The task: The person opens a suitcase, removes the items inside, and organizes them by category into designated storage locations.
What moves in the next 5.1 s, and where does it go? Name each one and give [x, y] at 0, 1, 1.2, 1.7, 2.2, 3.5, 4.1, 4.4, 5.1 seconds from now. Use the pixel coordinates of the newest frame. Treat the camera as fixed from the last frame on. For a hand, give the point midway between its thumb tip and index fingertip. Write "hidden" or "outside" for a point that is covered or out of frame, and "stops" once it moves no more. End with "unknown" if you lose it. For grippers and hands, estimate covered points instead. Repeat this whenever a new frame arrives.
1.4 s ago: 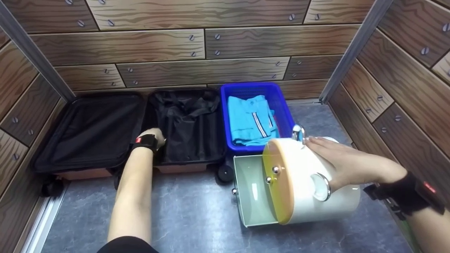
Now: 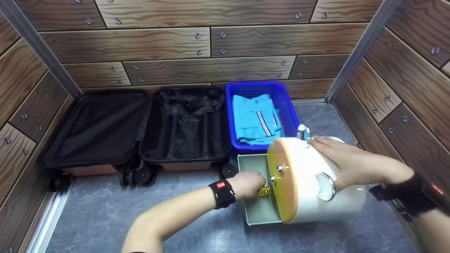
translucent green organizer drawer: [257, 191] [257, 191] [257, 191] [258, 189] [265, 189] [270, 189] stops
left hand: [261, 193] [255, 184] [240, 189] [245, 192] [258, 190] [274, 190] [251, 167] [224, 153] [177, 143]
right hand: [320, 168] [319, 168] [320, 168] [321, 168] [319, 168] [319, 168] [319, 168] [319, 166] [305, 132]

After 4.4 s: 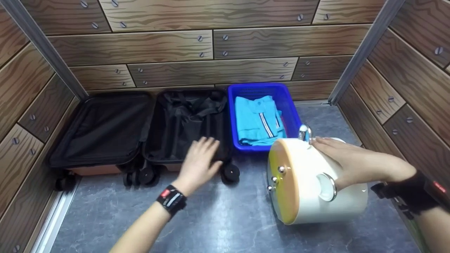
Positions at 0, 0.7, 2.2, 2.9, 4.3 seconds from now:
round white cosmetics organizer: [318, 181] [318, 181] [335, 182] [349, 171] [345, 126]
translucent green organizer drawer: [272, 191] [272, 191] [298, 197] [323, 192] [339, 159]
left hand: [226, 154] [179, 144] [191, 148] [190, 147] [187, 147]
right hand: [320, 166] [307, 133] [334, 138] [342, 131] [341, 109]

